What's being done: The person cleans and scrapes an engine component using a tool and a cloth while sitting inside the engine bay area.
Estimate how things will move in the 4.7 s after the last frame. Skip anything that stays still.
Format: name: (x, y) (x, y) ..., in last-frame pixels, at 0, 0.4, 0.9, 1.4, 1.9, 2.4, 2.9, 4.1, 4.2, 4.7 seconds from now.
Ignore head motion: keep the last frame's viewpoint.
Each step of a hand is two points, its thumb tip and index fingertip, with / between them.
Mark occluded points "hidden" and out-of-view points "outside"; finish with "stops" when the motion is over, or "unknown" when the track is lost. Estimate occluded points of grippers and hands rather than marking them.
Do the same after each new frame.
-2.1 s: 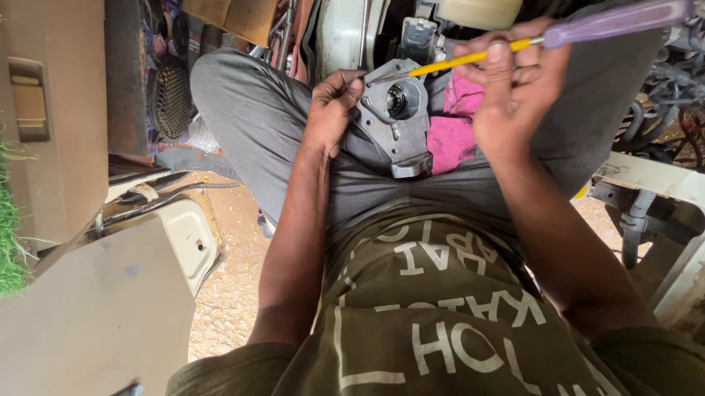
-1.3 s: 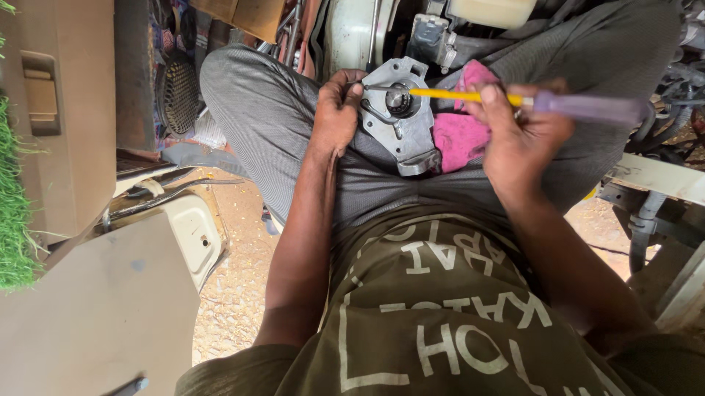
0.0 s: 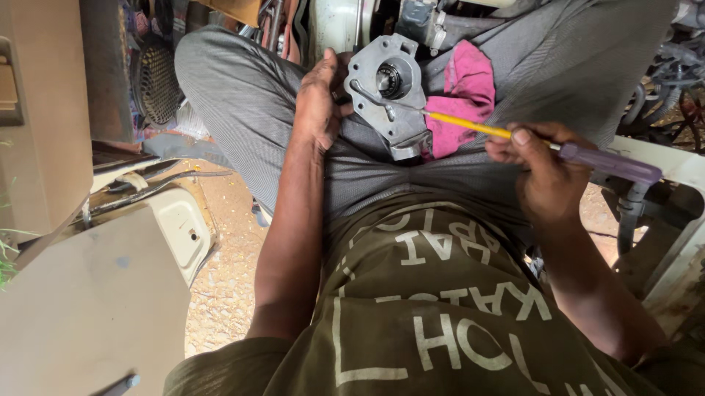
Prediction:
yellow screwdriver with purple handle: (496, 132) (481, 133) (451, 139) (432, 162) (421, 168) (423, 172) (419, 168) (421, 167) (425, 166) (414, 165)
left hand: (324, 50)/(353, 56) (316, 56)/(350, 56) (321, 62)/(350, 58) (324, 62)/(351, 58) (326, 62)/(352, 58) (327, 62)/(353, 60) (328, 62)/(349, 60) (332, 62)/(353, 60) (330, 61)/(354, 61) (331, 65)/(340, 73)
right hand: (524, 131)/(517, 128) (502, 137)/(496, 135) (467, 147)/(463, 134) (437, 177)/(431, 162) (433, 187)/(421, 174) (436, 190)/(425, 179) (437, 189)/(422, 177) (438, 187)/(424, 177) (438, 187)/(426, 177) (427, 185)/(414, 176)

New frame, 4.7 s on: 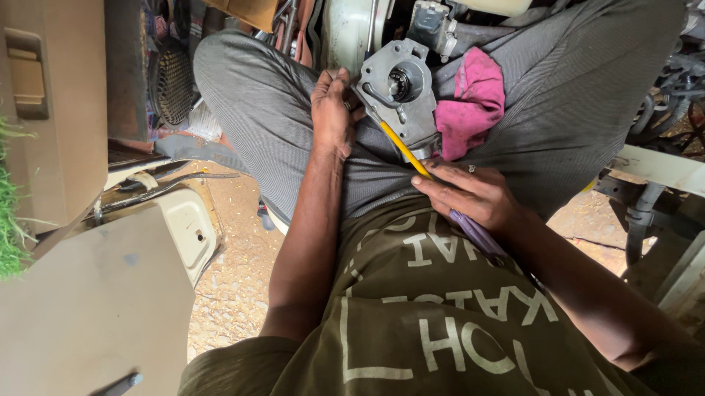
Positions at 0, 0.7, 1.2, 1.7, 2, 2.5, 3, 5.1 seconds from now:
grey metal pump housing: (398, 97) (396, 99) (394, 96) (394, 93) (392, 90) (388, 87) (389, 89) (412, 101)
yellow screwdriver with purple handle: (421, 168) (457, 154) (491, 155) (494, 168) (505, 170) (468, 197) (543, 74) (526, 55)
left hand: (340, 70)/(348, 77) (344, 77)/(357, 74) (341, 68)/(354, 66) (345, 77)/(354, 64) (354, 84)/(346, 67) (372, 86)/(342, 71) (370, 87)/(350, 63) (390, 99)/(375, 62)
right hand: (433, 188)/(420, 179) (468, 174)/(460, 165) (504, 170)/(501, 166) (504, 179)/(500, 176) (514, 182)/(511, 176) (479, 217)/(468, 209) (566, 62)/(552, 57) (545, 36)/(537, 34)

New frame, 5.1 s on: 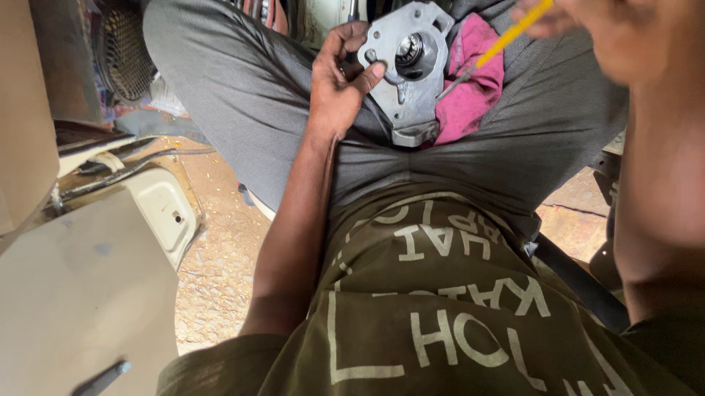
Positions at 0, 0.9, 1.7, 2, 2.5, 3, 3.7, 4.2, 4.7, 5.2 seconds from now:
grey metal pump housing: (408, 70) (403, 64) (434, 136) (415, 35) (407, 57) (401, 63) (392, 48) (386, 37) (399, 66) (412, 80)
yellow screwdriver with purple handle: (531, 18) (635, 104) outside outside outside outside outside hidden hidden hidden
yellow-handled scraper blade: hidden hidden outside outside outside outside outside outside outside (511, 48)
left hand: (384, 69)/(367, 26) (378, 65)/(360, 31) (414, 118)/(403, 91) (391, 36)/(373, 6) (392, 41)/(374, 9) (387, 56)/(375, 26) (381, 31)/(376, 3) (362, 43)/(348, 18) (371, 51)/(363, 13) (369, 29)/(384, 20)
right hand: outside (642, 101)/(638, 96) outside outside outside outside outside outside (533, 24)/(523, 6) (461, 73)/(472, 55)

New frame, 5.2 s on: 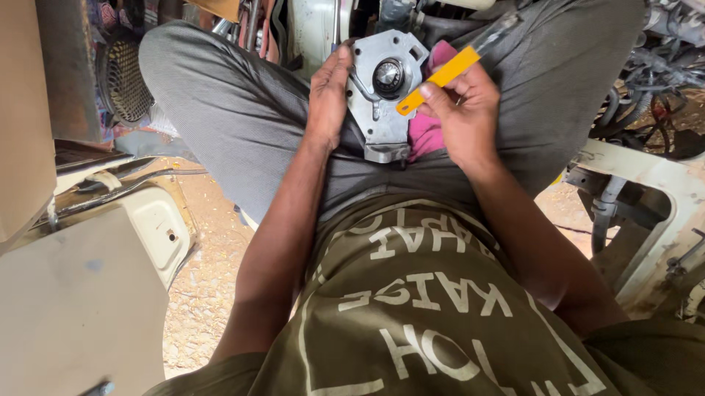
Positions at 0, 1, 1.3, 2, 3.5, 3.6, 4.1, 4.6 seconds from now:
yellow-handled scraper blade: (458, 64) (419, 92) (428, 91) (415, 94) (374, 91) (375, 89) (376, 91) (382, 85)
left hand: (344, 49)/(358, 41) (349, 46)/(364, 51) (347, 46)/(364, 43) (349, 44)/(364, 37) (354, 40)/(367, 39) stops
right hand: (426, 86)/(434, 71) (402, 109)/(414, 99) (402, 108)/(415, 100) (391, 124)/(404, 99) (370, 122)/(370, 98) (373, 124)/(375, 102) (375, 123)/(377, 104) (376, 120)/(381, 100)

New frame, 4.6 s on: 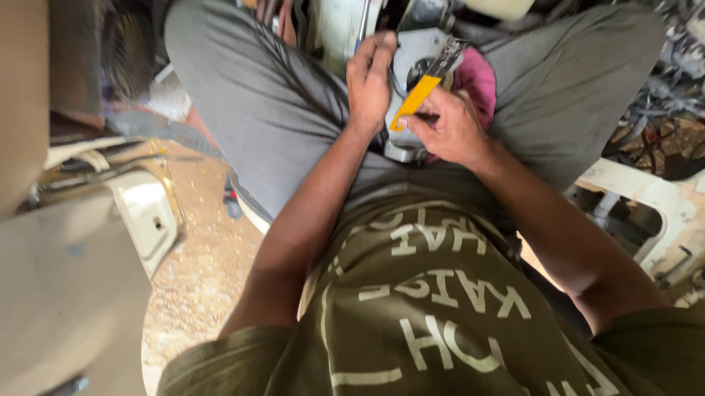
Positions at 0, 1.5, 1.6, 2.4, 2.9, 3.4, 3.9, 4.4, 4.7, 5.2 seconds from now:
yellow-handled scraper blade: (425, 86) (426, 88) (427, 87) (453, 78) (408, 98) (456, 154) (438, 156) (435, 140) (432, 130) (446, 74)
right hand: (403, 122)/(411, 103) (400, 120)/(409, 103) (402, 121)/(413, 104) (417, 114)/(426, 98) (398, 135)/(399, 121) (441, 164)/(434, 123) (440, 164)/(423, 131) (416, 143)/(414, 125) (413, 130)/(402, 120) (419, 116)/(397, 113)

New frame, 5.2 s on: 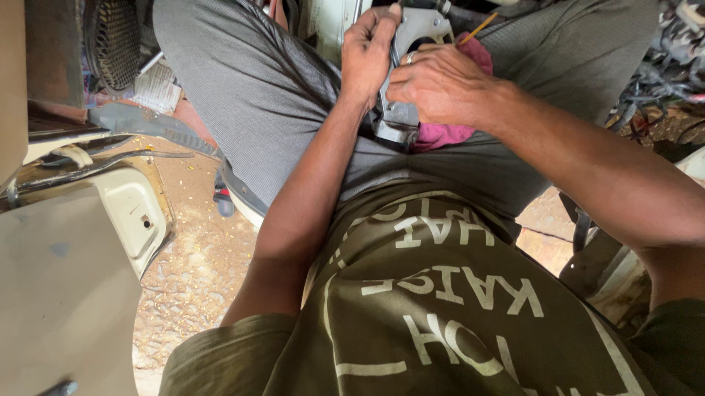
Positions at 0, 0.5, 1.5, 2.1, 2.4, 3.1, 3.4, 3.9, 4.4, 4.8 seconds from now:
grey metal pump housing: (410, 66) (401, 64) (403, 65) (409, 59) (404, 60) (402, 66) (409, 74) (352, 56) (327, 85) (291, 72)
yellow-handled scraper blade: (446, 57) (432, 85) (442, 88) (463, 103) (446, 93) (468, 49) (520, 89) (681, 138) (442, 54) (378, 52)
left hand: (394, 10)/(403, 18) (391, 72)/(367, 17) (404, 103)/(372, 43) (379, 104)/(372, 38) (394, 68)/(378, 49) (394, 63)/(381, 71) (393, 65)/(379, 74) (316, 44)/(301, 45) (308, 55)/(319, 36) (228, 131)/(198, 44)
right hand: (419, 101)/(396, 99) (419, 95)/(405, 92) (421, 102)/(415, 96) (444, 110)/(438, 102) (418, 93)/(418, 77) (425, 99)/(411, 94) (493, 95)/(490, 85) (627, 112)/(644, 117) (406, 62)/(412, 26) (338, 66)/(340, 49)

